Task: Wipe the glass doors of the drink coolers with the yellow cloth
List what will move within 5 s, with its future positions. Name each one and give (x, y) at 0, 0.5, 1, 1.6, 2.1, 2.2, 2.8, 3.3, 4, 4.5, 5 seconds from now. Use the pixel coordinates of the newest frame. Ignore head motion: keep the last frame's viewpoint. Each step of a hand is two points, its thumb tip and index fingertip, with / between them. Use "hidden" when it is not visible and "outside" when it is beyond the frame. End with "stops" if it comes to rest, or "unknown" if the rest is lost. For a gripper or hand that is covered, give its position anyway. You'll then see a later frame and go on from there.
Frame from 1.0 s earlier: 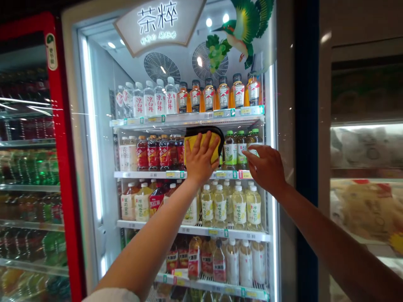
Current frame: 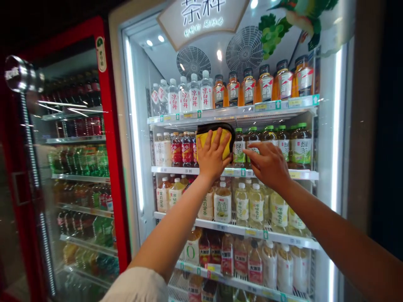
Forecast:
yellow cloth with black trim: (215, 143) (193, 143) (176, 146) (161, 152) (160, 160) (171, 163) (162, 159) (150, 159) (130, 179) (133, 185) (135, 197)
left hand: (227, 157)/(226, 136) (207, 158)/(204, 137) (192, 160)/(187, 141) (180, 162)/(173, 144) (179, 169)/(172, 151) (183, 174)/(179, 155) (173, 174)/(170, 154) (161, 173)/(157, 155) (144, 184)/(139, 169) (144, 191)/(140, 174) (148, 203)/(145, 185)
right hand: (253, 159)/(242, 152) (235, 157)/(226, 151) (221, 161)/(215, 154) (221, 165)/(215, 155) (192, 161)/(189, 159) (190, 162)/(188, 160) (175, 168)/(170, 163) (162, 170)/(157, 164) (151, 175)/(147, 170) (149, 180)/(144, 173) (155, 186)/(151, 181)

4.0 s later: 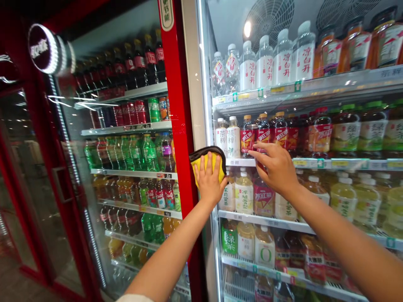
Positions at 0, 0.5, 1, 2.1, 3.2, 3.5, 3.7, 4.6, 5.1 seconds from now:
yellow cloth with black trim: (208, 166) (212, 174) (213, 188) (241, 172) (309, 159) (335, 161) (320, 159) (376, 163) outside
left hand: (225, 173)/(219, 153) (224, 180)/(222, 159) (227, 194)/(225, 174) (258, 185)/(258, 162) (324, 179)/(333, 153) (323, 164)/(317, 140) (315, 164)/(312, 142) (336, 183)/(350, 156) (365, 180)/(389, 152)
right hand: (256, 160)/(246, 153) (250, 166)/(241, 158) (261, 174)/(251, 167) (319, 184)/(306, 172) (389, 168)/(370, 151) (343, 174)/(323, 157) (299, 168)/(291, 154) (343, 172)/(341, 153) (378, 167)/(383, 146)

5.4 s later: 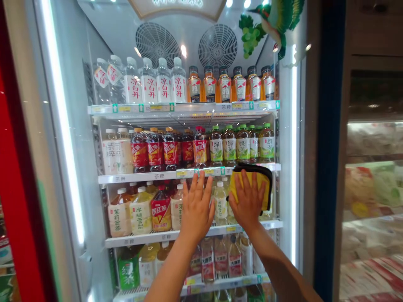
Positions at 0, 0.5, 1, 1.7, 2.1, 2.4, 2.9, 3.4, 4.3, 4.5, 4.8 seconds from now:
yellow cloth with black trim: (251, 188) (252, 186) (270, 182) (299, 167) (305, 167) (305, 211) (304, 202) (299, 198) (283, 208) (269, 196) (268, 208)
left hand: (211, 198)/(212, 176) (222, 197)/(223, 176) (243, 201)/(246, 179) (269, 198)/(277, 176) (270, 206)/(279, 184) (268, 221)/(275, 200) (265, 226)/(267, 203) (255, 222)/(254, 198) (233, 227)/(231, 201) (229, 226)/(223, 201) (221, 227)/(214, 201)
right hand: (231, 186)/(236, 169) (237, 189)/(239, 173) (255, 187)/(255, 171) (280, 175)/(281, 158) (284, 176)/(289, 157) (286, 214)/(287, 197) (286, 208)/(283, 192) (280, 202)/(281, 185) (262, 212)/(261, 197) (249, 204)/(250, 187) (247, 214)/(246, 198)

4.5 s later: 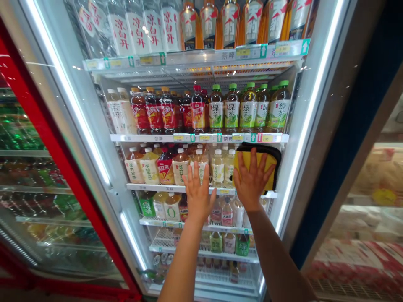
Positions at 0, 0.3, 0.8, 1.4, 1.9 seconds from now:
yellow cloth with black trim: (257, 167) (254, 178) (235, 176) (214, 170) (199, 169)
left hand: (213, 188)/(207, 165) (206, 187)/(199, 165) (190, 189)/(180, 165) (178, 191)/(168, 167) (169, 192)/(155, 168)
right hand: (235, 172)/(238, 156) (232, 181)/(233, 166) (217, 180)/(215, 164) (197, 176)/(195, 161) (183, 174)/(180, 159)

